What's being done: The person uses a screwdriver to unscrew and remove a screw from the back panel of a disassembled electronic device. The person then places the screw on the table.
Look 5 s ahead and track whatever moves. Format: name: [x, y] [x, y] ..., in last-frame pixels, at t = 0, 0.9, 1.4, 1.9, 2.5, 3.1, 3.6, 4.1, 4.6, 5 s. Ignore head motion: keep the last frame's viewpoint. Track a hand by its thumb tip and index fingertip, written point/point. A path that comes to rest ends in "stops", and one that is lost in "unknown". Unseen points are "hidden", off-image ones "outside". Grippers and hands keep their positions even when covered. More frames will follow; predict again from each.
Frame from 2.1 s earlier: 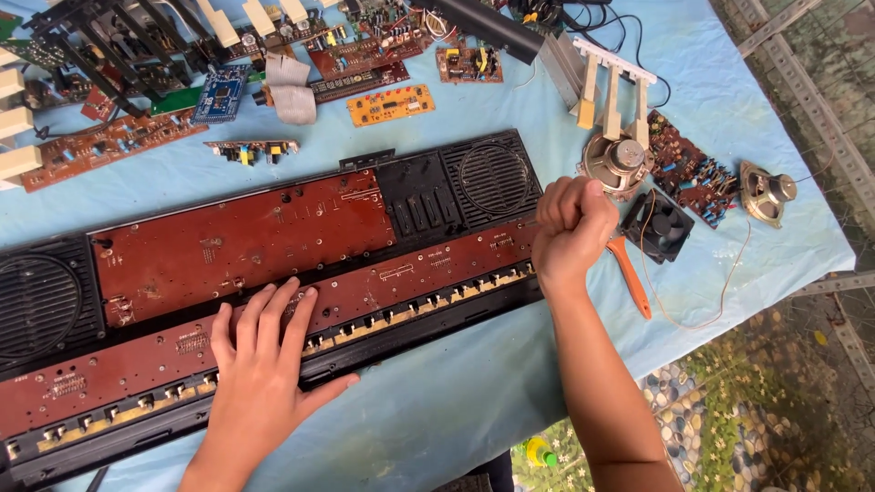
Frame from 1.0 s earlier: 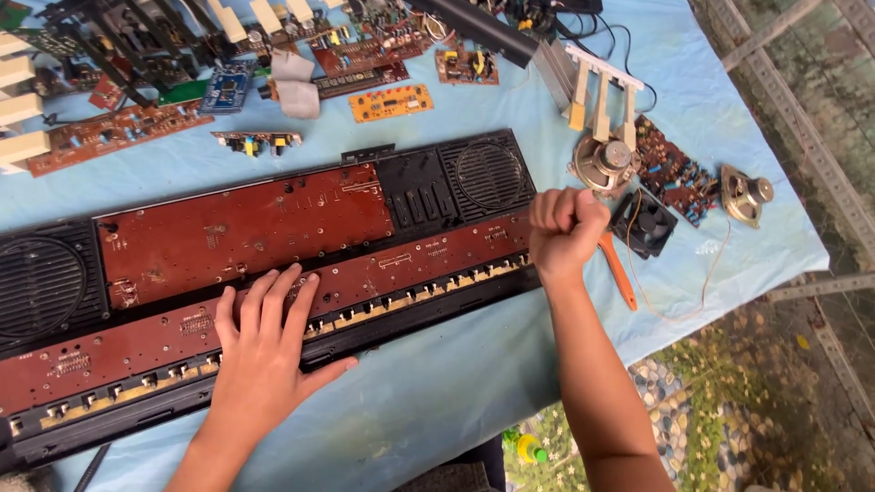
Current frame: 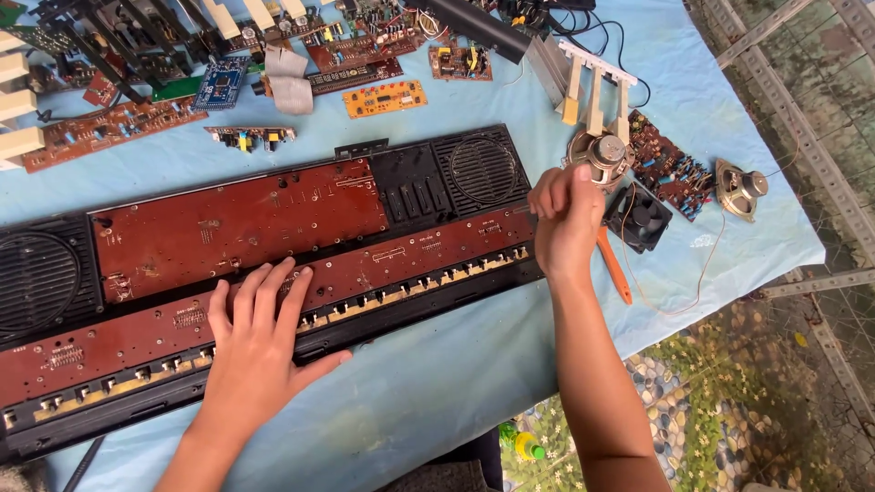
small screwdriver with clear handle: [563, 200] [554, 192] [555, 201] [562, 196] [555, 201] [559, 205] [556, 206] [559, 193] [549, 198] [539, 191]
right hand: [582, 169]/[561, 213] [585, 156]/[555, 162] [591, 171]/[570, 204] [578, 167]/[576, 202] [591, 167]/[574, 205] [616, 184]/[575, 210] [594, 178]/[567, 218] [589, 151]/[563, 195] [580, 148]/[556, 187] [560, 147]/[543, 195]

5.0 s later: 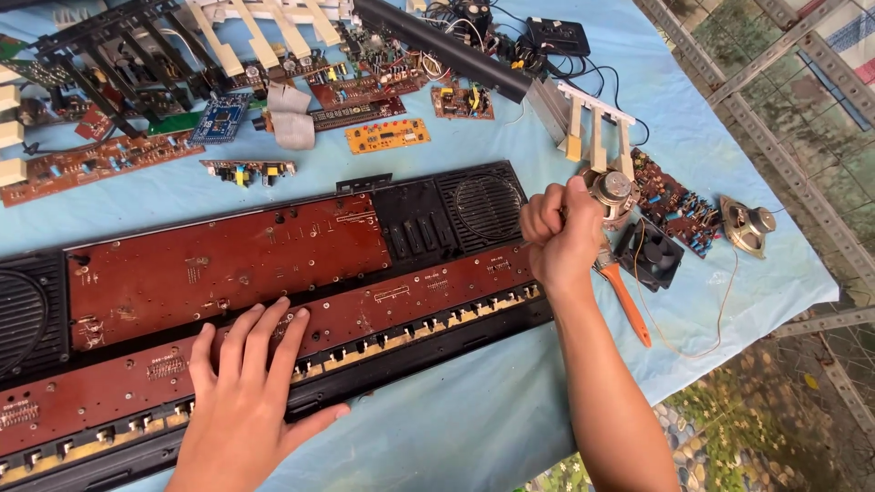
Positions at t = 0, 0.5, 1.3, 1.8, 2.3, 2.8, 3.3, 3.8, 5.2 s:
small screwdriver with clear handle: [554, 227] [563, 226] [573, 232] [582, 230] [557, 227] [580, 233] [625, 242] [580, 234] [555, 230]
right hand: [575, 181]/[558, 232] [574, 184]/[572, 233] [587, 194]/[584, 242] [631, 188]/[595, 232] [576, 180]/[574, 224] [648, 192]/[605, 229] [701, 221]/[658, 242] [626, 206]/[600, 234] [565, 193]/[572, 223]

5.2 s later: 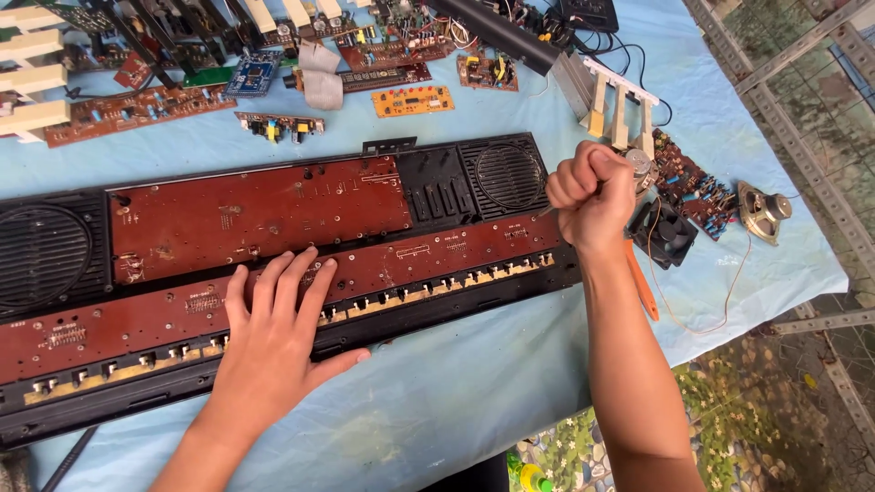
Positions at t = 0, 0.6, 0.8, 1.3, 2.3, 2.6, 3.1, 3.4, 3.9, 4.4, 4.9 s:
small screwdriver with clear handle: [577, 195] [598, 194] [599, 199] [575, 200] [596, 190] [589, 197] [601, 213] [600, 215] [581, 215] [576, 212] [577, 219]
right hand: [589, 159]/[593, 189] [622, 164]/[612, 197] [631, 164]/[620, 199] [600, 159]/[576, 201] [644, 177]/[608, 176] [613, 169]/[610, 184] [652, 180]/[618, 197] [653, 188]/[612, 202] [617, 168]/[600, 203] [593, 169]/[591, 204] [580, 193]/[589, 220]

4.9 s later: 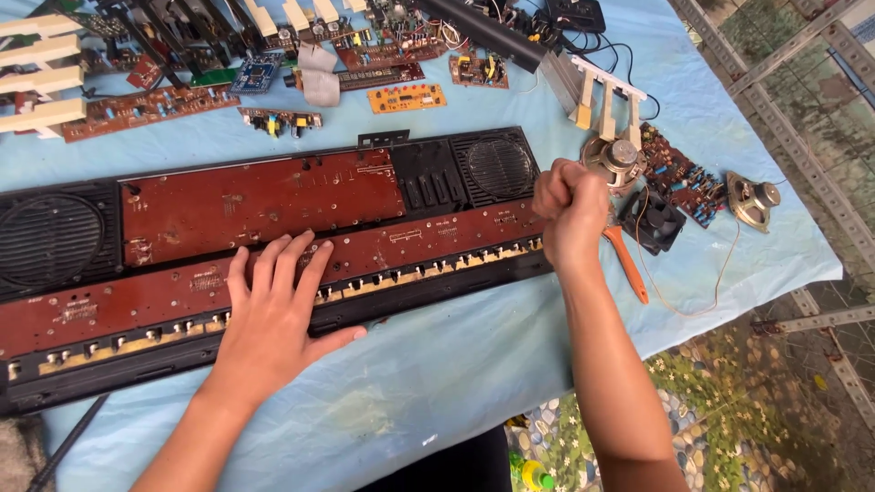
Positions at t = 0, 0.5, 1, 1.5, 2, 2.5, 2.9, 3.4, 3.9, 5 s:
small screwdriver with clear handle: [561, 202] [579, 191] [563, 194] [552, 199] [549, 206] [548, 207] [551, 201] [551, 191] [539, 218] [585, 190]
right hand: [562, 177]/[573, 202] [585, 129]/[564, 172] [613, 129]/[582, 160] [590, 124]/[552, 170] [554, 200]/[571, 189] [543, 179]/[572, 188] [557, 190]/[560, 180] [547, 181]/[578, 201] [524, 222]/[539, 224] [584, 199]/[593, 195]

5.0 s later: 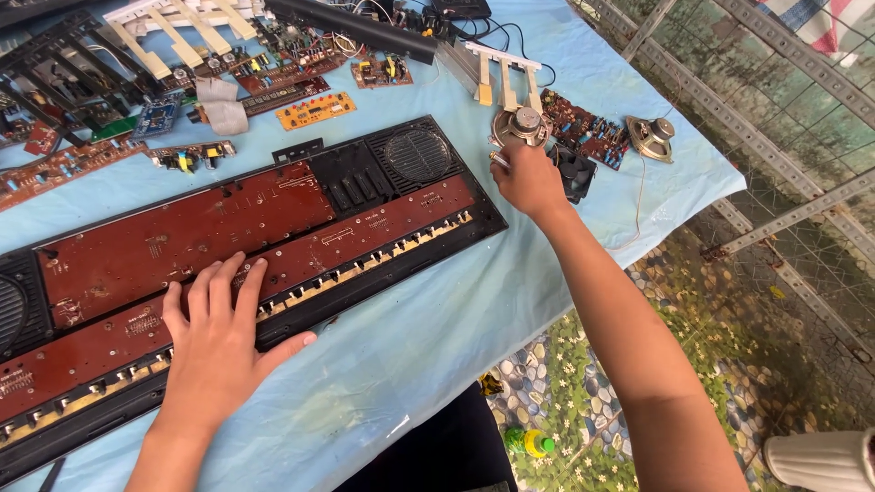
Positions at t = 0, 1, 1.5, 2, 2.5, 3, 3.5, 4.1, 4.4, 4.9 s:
small screwdriver with clear handle: [499, 160] [731, 408] outside outside [517, 473] [547, 355] [537, 331] [538, 334] [534, 339] [533, 331]
right hand: [500, 168]/[507, 162] [742, 397]/[673, 335] outside outside [491, 477]/[488, 436] [528, 349]/[536, 332] [515, 327]/[517, 311] [520, 324]/[526, 324] [516, 327]/[523, 333] [514, 327]/[522, 319]

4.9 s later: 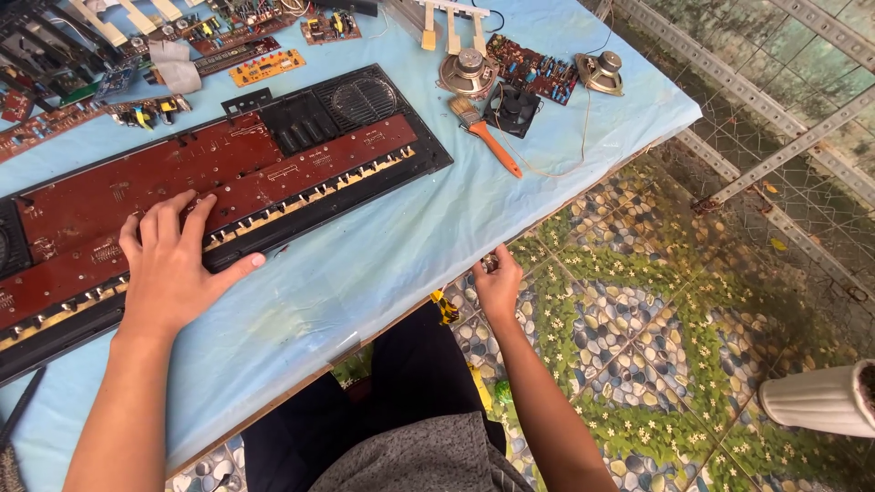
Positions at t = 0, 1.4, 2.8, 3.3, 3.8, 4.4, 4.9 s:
small screwdriver with clear handle: [489, 262] [476, 281] stops
right hand: [472, 260]/[479, 251] [458, 277]/[480, 263] [455, 277]/[482, 254] [460, 278]/[482, 257] [463, 277]/[479, 281] stops

